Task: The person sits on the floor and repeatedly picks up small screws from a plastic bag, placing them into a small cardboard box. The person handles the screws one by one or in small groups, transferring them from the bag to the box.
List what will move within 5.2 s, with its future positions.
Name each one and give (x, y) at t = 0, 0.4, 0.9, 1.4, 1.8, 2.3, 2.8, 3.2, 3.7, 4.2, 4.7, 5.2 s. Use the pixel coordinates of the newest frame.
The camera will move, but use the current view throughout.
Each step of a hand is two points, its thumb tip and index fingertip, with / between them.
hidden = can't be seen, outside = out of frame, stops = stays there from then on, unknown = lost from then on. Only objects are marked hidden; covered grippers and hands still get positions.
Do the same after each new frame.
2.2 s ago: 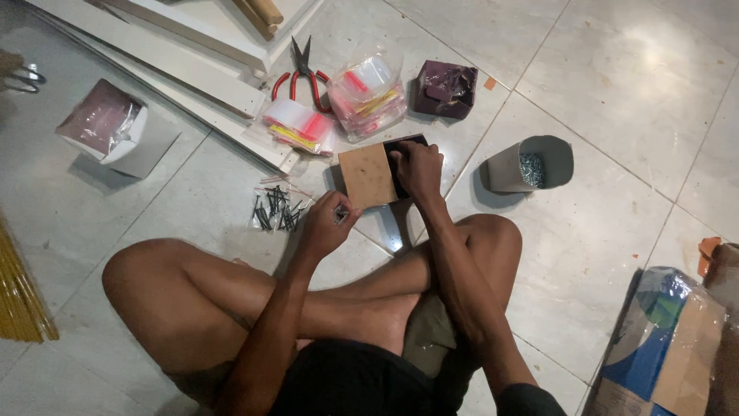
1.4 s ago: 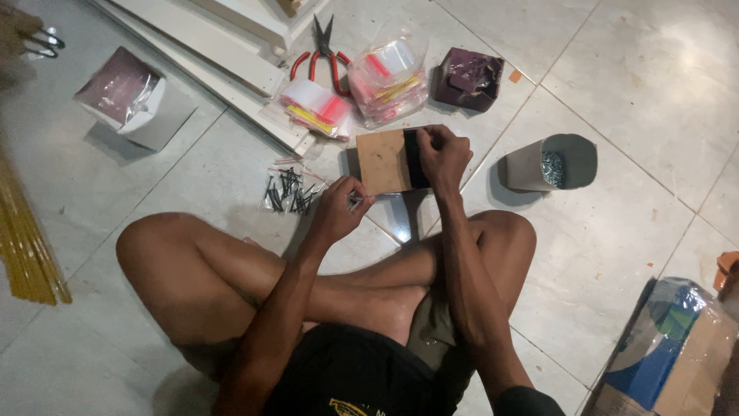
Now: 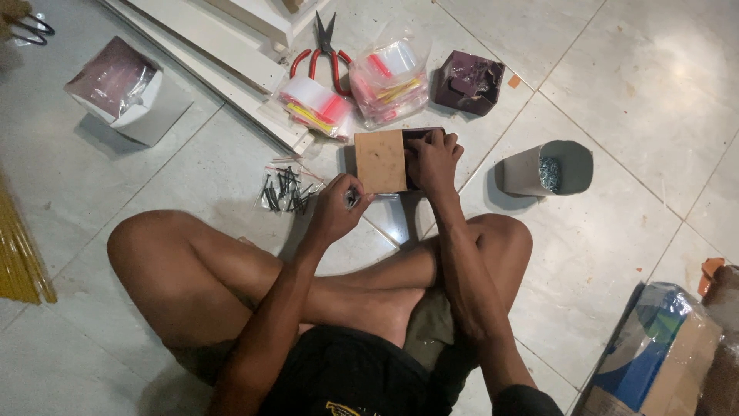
small clear zip bag: (351, 198) (350, 198) (350, 200) (356, 197) (353, 195) (352, 198) (352, 198) (354, 197) (357, 196) (366, 203) (350, 197) (363, 195)
left hand: (371, 196)/(360, 193) (373, 196)/(361, 195) (375, 199)/(361, 197) (372, 199)/(364, 192) (371, 198)/(362, 194) (373, 197)/(361, 196) (373, 198)/(361, 196) (372, 197)/(363, 193) (371, 203)/(362, 192) (370, 215)/(377, 202) (337, 204)/(340, 156) (349, 202)/(362, 185)
right hand: (407, 156)/(408, 148) (406, 153)/(409, 148) (408, 157)/(414, 152) (395, 175)/(391, 170) (382, 176)/(376, 164) (415, 151)/(427, 139) (416, 146)/(422, 144) (405, 156)/(407, 149) (362, 191)/(360, 181) (371, 206)/(367, 202) (364, 198)/(359, 195) (374, 202)/(366, 191)

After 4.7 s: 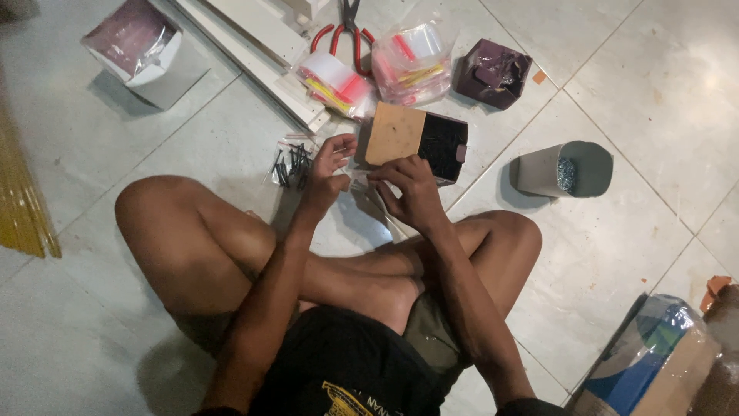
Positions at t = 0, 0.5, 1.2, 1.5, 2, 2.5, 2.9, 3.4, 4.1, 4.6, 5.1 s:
small clear zip bag: (359, 181) (372, 180) (371, 175) (373, 175) (355, 177) (342, 174) (317, 176) stops
small clear zip bag: hidden hidden hidden hidden hidden hidden (372, 178) (378, 181) (381, 187) (383, 206) (393, 186)
left hand: (346, 186)/(353, 138) (357, 186)/(373, 169) (369, 167)/(370, 166) (367, 170)/(369, 171) (341, 161)/(344, 161) (346, 176)/(349, 169) (373, 186)/(377, 157) (376, 182)/(373, 185) (374, 186)/(393, 175) (385, 207)/(373, 217) (395, 221)/(391, 181)
right hand: (375, 182)/(370, 179) (383, 187)/(377, 175) (385, 180)/(383, 158) (380, 183)/(376, 165) (367, 188)/(369, 177) (381, 186)/(378, 181) (381, 178)/(381, 175) (384, 174)/(381, 169) (380, 192)/(385, 190) (388, 208)/(389, 214) (391, 211)/(386, 209)

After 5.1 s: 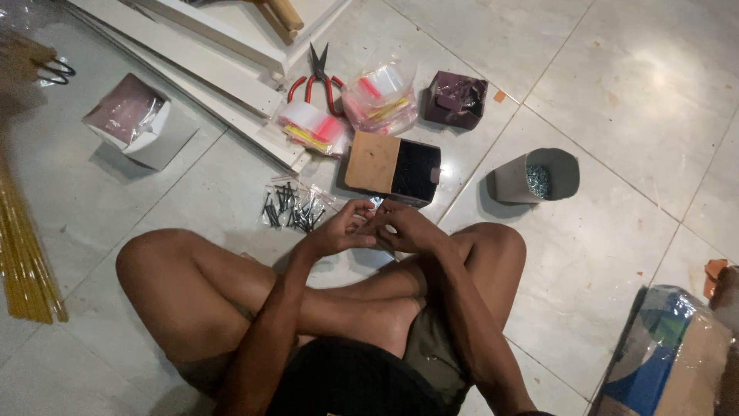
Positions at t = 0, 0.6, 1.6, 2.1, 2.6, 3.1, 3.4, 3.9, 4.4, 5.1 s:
small clear zip bag: (373, 210) (358, 212) (342, 212) stops
left hand: (377, 243)/(372, 207) (350, 219)/(357, 203) (359, 216)/(355, 209) (375, 228)/(356, 207) (367, 214)/(359, 205) (368, 215)/(359, 203) (363, 220)/(357, 206) (367, 216)/(358, 207) (366, 216)/(356, 207) (360, 216)/(356, 203)
right hand: (374, 234)/(369, 233) (374, 213)/(363, 205) (409, 171)/(412, 166) (411, 161)/(416, 161) (386, 174)/(387, 166) (360, 198)/(358, 190) (344, 211)/(345, 197) (402, 180)/(406, 165) (408, 166)/(408, 163) (345, 211)/(345, 200)

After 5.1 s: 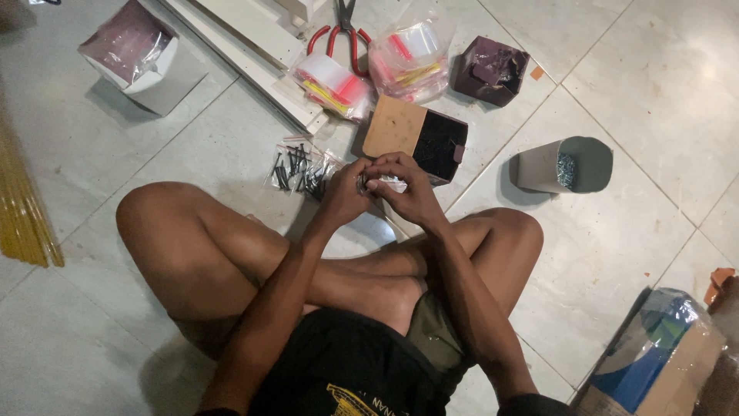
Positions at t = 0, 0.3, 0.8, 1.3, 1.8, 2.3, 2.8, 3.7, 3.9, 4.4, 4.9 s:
right hand: (366, 183)/(367, 171) (430, 144)/(432, 136) (420, 153)/(425, 150) (427, 143)/(429, 134) (364, 186)/(366, 174) (361, 186)/(363, 164) (422, 136)/(432, 125) (431, 132)/(430, 129) (441, 133)/(446, 131) (370, 185)/(368, 177) (382, 191)/(379, 190)

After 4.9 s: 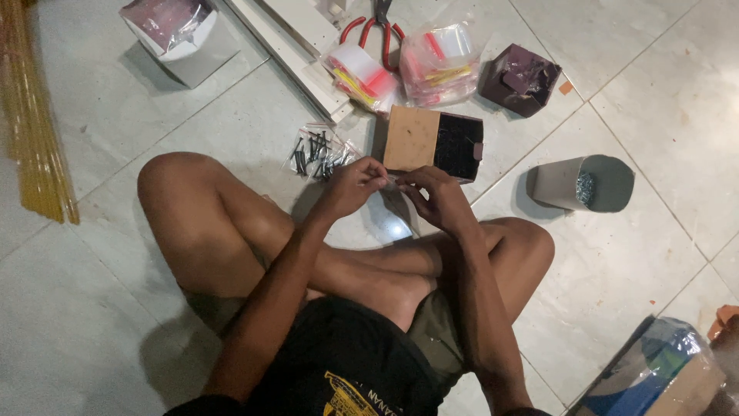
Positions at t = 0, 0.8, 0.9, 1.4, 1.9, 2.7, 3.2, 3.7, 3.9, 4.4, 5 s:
small clear zip bag: (390, 181) (388, 179) (388, 180) (381, 177) (386, 176) (395, 176) (391, 185) (387, 177) (387, 177) (390, 185) (359, 163)
left hand: (383, 181)/(385, 174) (388, 166)/(388, 164) (389, 167)/(388, 165) (388, 163)/(387, 165) (388, 162)/(384, 161) (394, 165)/(391, 166) (391, 179)/(391, 181) (378, 165)/(379, 165) (383, 167)/(382, 167) (387, 178)/(387, 177) (363, 173)/(366, 163)
right hand: (401, 186)/(398, 184) (401, 181)/(393, 178) (399, 185)/(392, 182) (382, 204)/(379, 178) (390, 185)/(386, 184) (405, 176)/(412, 152) (394, 187)/(396, 185) (398, 184)/(400, 179) (396, 183)/(398, 178) (386, 188)/(394, 188) (411, 191)/(406, 179)

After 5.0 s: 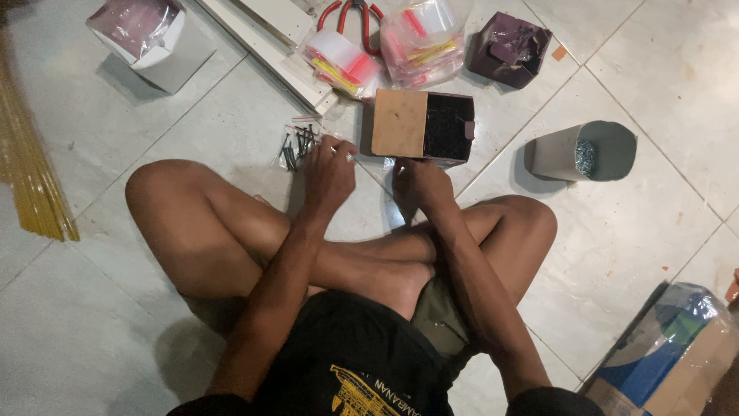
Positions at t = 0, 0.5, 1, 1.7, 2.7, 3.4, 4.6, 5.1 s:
small clear zip bag: (345, 154) (327, 155) stops
small clear zip bag: hidden (393, 171) (389, 178) (386, 175) (378, 202) (376, 165) (369, 164) (369, 165)
left hand: (351, 163)/(353, 153) (389, 185)/(381, 144) (383, 177)/(382, 178) (383, 177)/(382, 165) (378, 181)/(365, 189) (375, 168)/(376, 150) (389, 169)/(382, 164) (387, 171)/(382, 164)
right hand: (401, 177)/(396, 165) (398, 172)/(398, 176) (393, 174)/(396, 176) (391, 175)/(392, 165) (392, 214)/(385, 207) (379, 182)/(371, 169) (436, 118)/(439, 118) (446, 134)/(443, 119)

